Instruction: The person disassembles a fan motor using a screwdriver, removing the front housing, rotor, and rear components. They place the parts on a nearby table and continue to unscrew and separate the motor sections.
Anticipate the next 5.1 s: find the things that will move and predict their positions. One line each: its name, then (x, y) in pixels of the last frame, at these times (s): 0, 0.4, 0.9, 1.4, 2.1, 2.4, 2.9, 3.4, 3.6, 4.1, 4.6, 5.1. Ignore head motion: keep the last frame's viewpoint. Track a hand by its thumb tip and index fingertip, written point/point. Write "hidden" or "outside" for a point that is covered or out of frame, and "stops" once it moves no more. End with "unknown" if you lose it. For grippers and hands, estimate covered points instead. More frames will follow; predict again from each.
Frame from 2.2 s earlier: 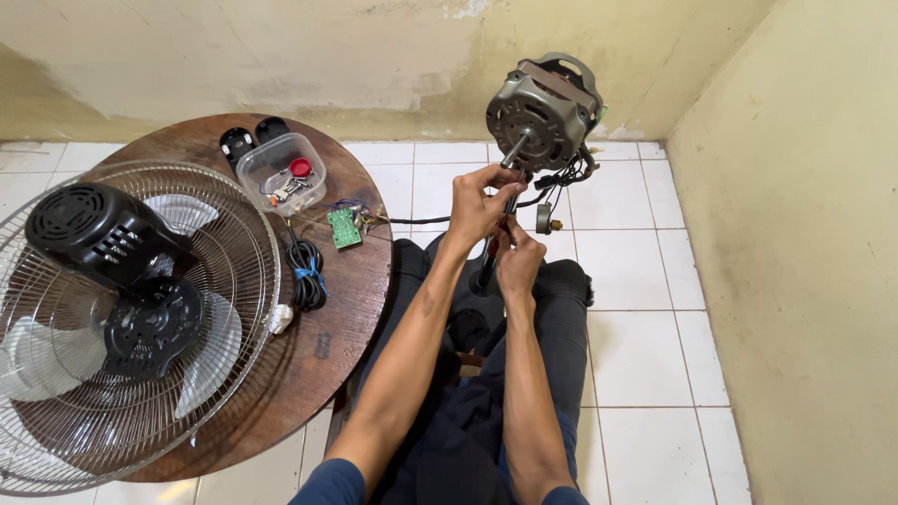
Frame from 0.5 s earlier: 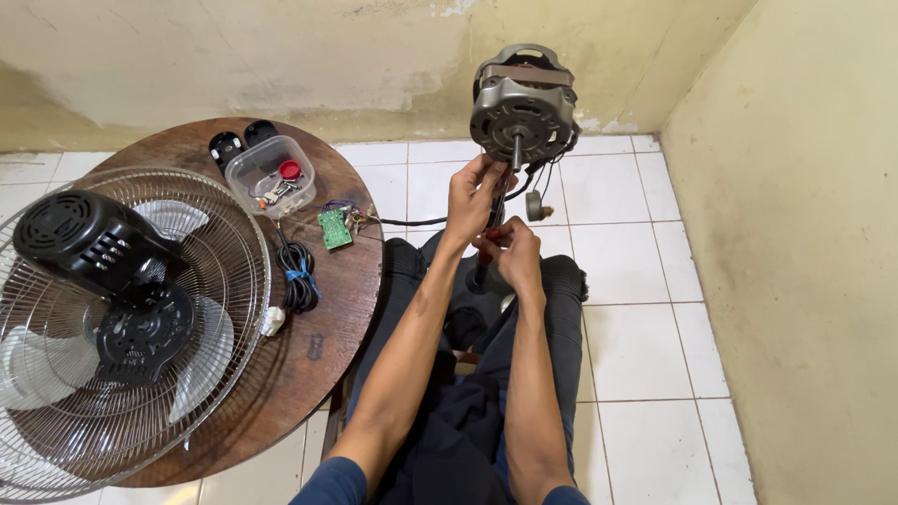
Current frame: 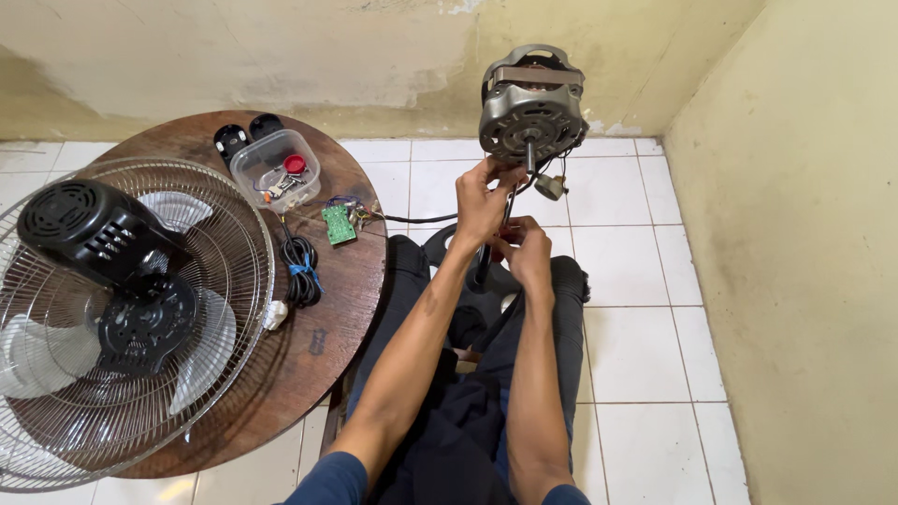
red-handled screwdriver: (498, 248) (496, 245) (497, 245) (497, 249) hidden hidden hidden hidden hidden hidden (519, 215) (514, 212)
left hand: (520, 172)/(520, 163) (518, 169)/(523, 164) (516, 160)/(523, 169) (514, 159)/(524, 166) (510, 158)/(522, 162) stops
right hand: (492, 241)/(506, 231) (500, 236)/(501, 222) (498, 236)/(503, 230) (492, 230)/(502, 223) (506, 216)/(495, 219) (510, 216)/(504, 210) (515, 210)/(514, 204) (515, 191)/(523, 194) (515, 188)/(515, 184) (524, 181)/(523, 175) (528, 171)/(522, 172) (517, 175)/(523, 170)

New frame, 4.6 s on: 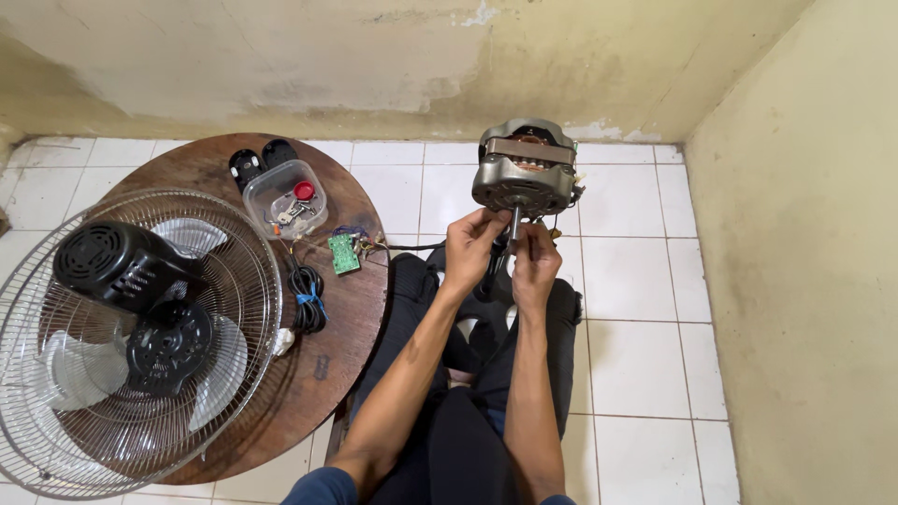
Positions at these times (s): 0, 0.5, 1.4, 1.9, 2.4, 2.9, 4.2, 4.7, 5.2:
left hand: (503, 217)/(510, 216) (502, 216)/(509, 212) (504, 215)/(510, 214) (504, 213)/(509, 214) (504, 213)/(508, 212) (503, 213)/(471, 180) (486, 187)/(480, 172) stops
right hand: (521, 231)/(515, 231) (511, 232)/(517, 228) (511, 228)/(514, 224) (516, 224)/(512, 222) (523, 220)/(511, 220) (516, 226)/(512, 221) (518, 220)/(510, 218) (513, 219)/(518, 205) (517, 219)/(511, 216)

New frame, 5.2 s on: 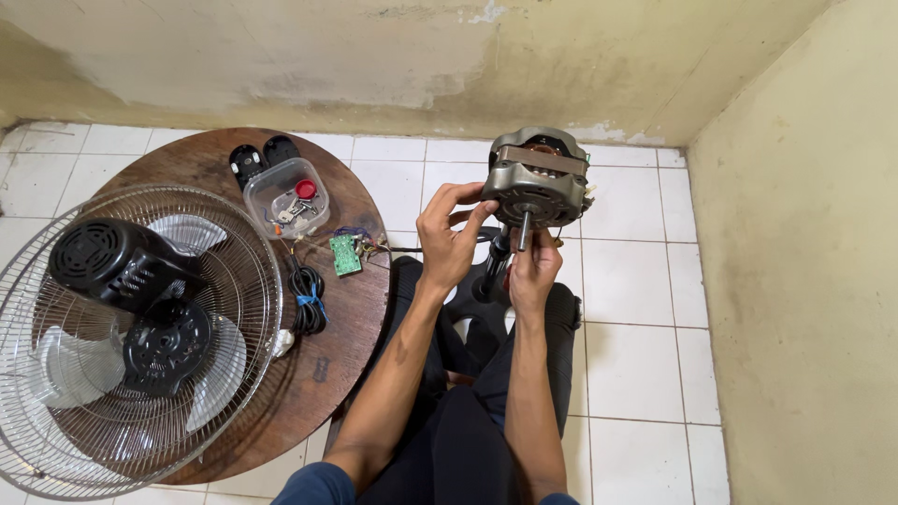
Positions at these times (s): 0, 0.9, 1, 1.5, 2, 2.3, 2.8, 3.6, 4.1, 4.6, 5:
metal front motor housing: (533, 195) (530, 195) (530, 196) (531, 196) (532, 197) (531, 200) (533, 208) (529, 238) (509, 265) (362, 296) (283, 291)
red-handled screwdriver: (508, 281) (515, 277) (516, 280) (527, 294) (529, 300) (535, 304) (537, 307) (537, 336) (527, 371) (414, 380) (358, 343)
left hand: (495, 201)/(489, 184) (491, 202)/(485, 183) (490, 203)/(484, 184) (491, 204)/(485, 187) (493, 210)/(487, 190) (490, 213)/(486, 194) (490, 220)/(486, 200) (485, 246)/(481, 225) (464, 274)/(459, 259) (359, 301)/(338, 287) (279, 297)/(263, 272)
right hand: (523, 227)/(516, 224) (534, 229)/(525, 228) (549, 228)/(541, 234) (587, 237)/(571, 237) (577, 240)/(560, 239) (575, 239)/(559, 237) (577, 244)/(569, 230) (579, 265)/(566, 261) (561, 299)/(553, 296) (421, 312)/(416, 314) (333, 287)/(333, 285)

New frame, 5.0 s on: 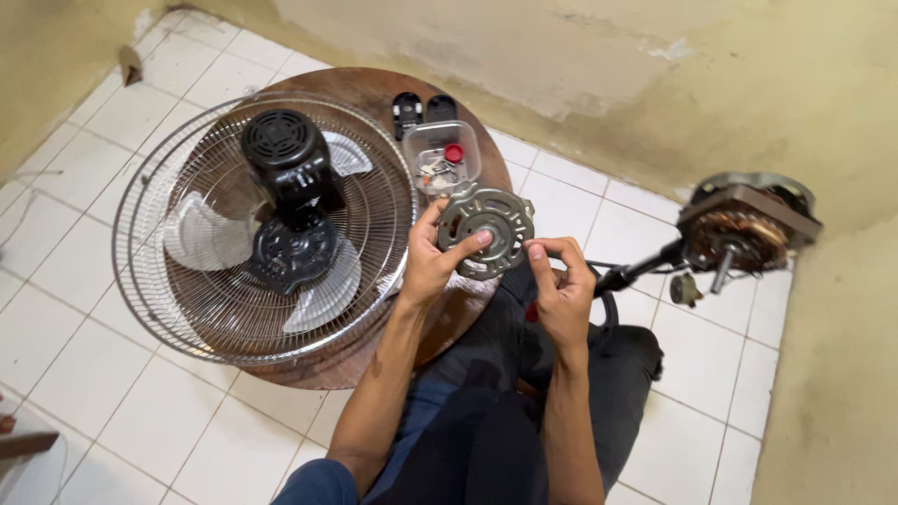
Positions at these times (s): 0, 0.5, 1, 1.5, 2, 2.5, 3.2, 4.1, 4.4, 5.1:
metal front motor housing: (485, 233) (424, 164) (394, 121) (391, 114) (391, 115) (387, 121) (446, 162) (551, 188) (524, 198) (484, 197)
red-handled screwdriver: (536, 307) (488, 245) (490, 187) (485, 178) (481, 171) (476, 210) (509, 211) (577, 249) (561, 250) (541, 243)
left hand: (486, 237)/(474, 208) (436, 179)/(416, 162) (405, 144)/(385, 135) (401, 140)/(382, 133) (403, 142)/(385, 136) (399, 145)/(380, 139) (446, 172)/(432, 158) (536, 206)/(515, 151) (504, 202)/(486, 163) (459, 213)/(455, 176)
right hand: (534, 248)/(530, 245) (472, 195)/(471, 189) (469, 150)/(469, 144) (469, 138)/(469, 135) (468, 163)/(466, 164) (460, 141)/(460, 144) (487, 184)/(493, 174) (568, 208)/(561, 201) (541, 213)/(543, 207) (513, 221)/(521, 208)

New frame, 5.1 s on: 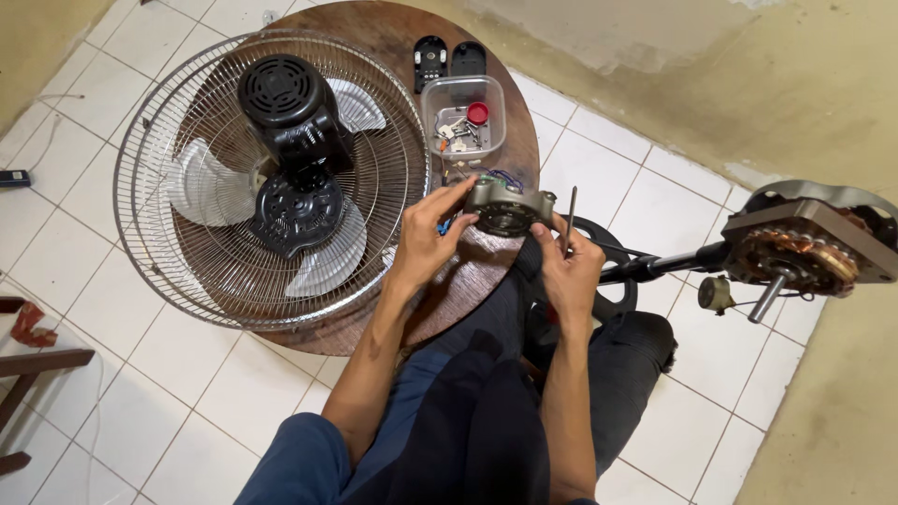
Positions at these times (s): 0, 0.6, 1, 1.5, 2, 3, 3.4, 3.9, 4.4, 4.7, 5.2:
metal front motor housing: (507, 208) (514, 218) (490, 234) (475, 257) (476, 264) stops
red-handled screwdriver: (565, 252) (562, 251) (538, 247) (516, 263) (517, 271) (470, 254) (452, 236) (443, 219) (434, 220) (428, 223) (420, 265)
wire fan guard with blades and black cover: (274, 182) (274, 182) (274, 182) (274, 182) (274, 182) (257, 177) (270, 167) (278, 161) (284, 134) (291, 126) (271, 140)
coiled black power cord with white plug: (441, 227) (441, 227) (441, 227) (441, 227) (441, 227) (441, 227) (441, 227) (441, 227) (441, 227) (441, 227) (435, 247)
left hand: (476, 214)/(476, 173) (478, 228)/(467, 188) (459, 239)/(446, 204) (454, 268)/(446, 235) (455, 271)/(451, 240) (380, 299)/(367, 240) (357, 275)/(372, 236) (356, 278)/(384, 247) (331, 270)/(370, 249) (330, 266)/(363, 245) (360, 284)/(356, 235)
right hand: (537, 225)/(547, 209) (546, 217)/(541, 225) (523, 225)/(528, 244) (503, 251)/(517, 270) (499, 256)/(513, 281) (437, 245)/(453, 240) (407, 200)/(426, 216) (419, 206)/(434, 216) (406, 209)/(424, 218) (399, 213)/(420, 220) (411, 289)/(413, 271)

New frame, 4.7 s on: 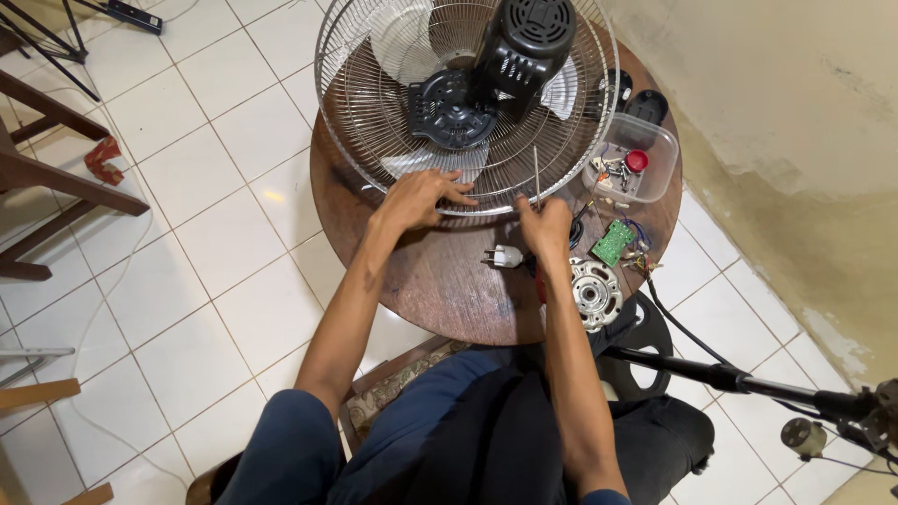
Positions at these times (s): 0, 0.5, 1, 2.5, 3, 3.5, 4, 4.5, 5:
fan motor on black stand: (884, 417) (884, 417) (884, 417) outside outside stops
red-handled screwdriver: (539, 217) (515, 249) (530, 246) outside outside outside (863, 469) (845, 470) (848, 473)
wire fan guard with blades and black cover: (466, 77) (457, 76) (449, 67) stops
coiled black power cord with white plug: (530, 250) (537, 240) (546, 240) (631, 291) stops
left hand: (429, 211)/(472, 207) (459, 237)/(485, 192) (495, 246)/(511, 219) outside (840, 444)/(873, 399) outside (852, 440)/(897, 405) (829, 438)/(887, 407) (836, 444)/(889, 422)
right hand: (520, 195)/(530, 212) (494, 267)/(504, 252) (507, 234)/(519, 244) outside/(841, 502) (813, 491)/(830, 481) outside (858, 454)/(891, 438) (827, 449)/(872, 440) (834, 457)/(865, 439)

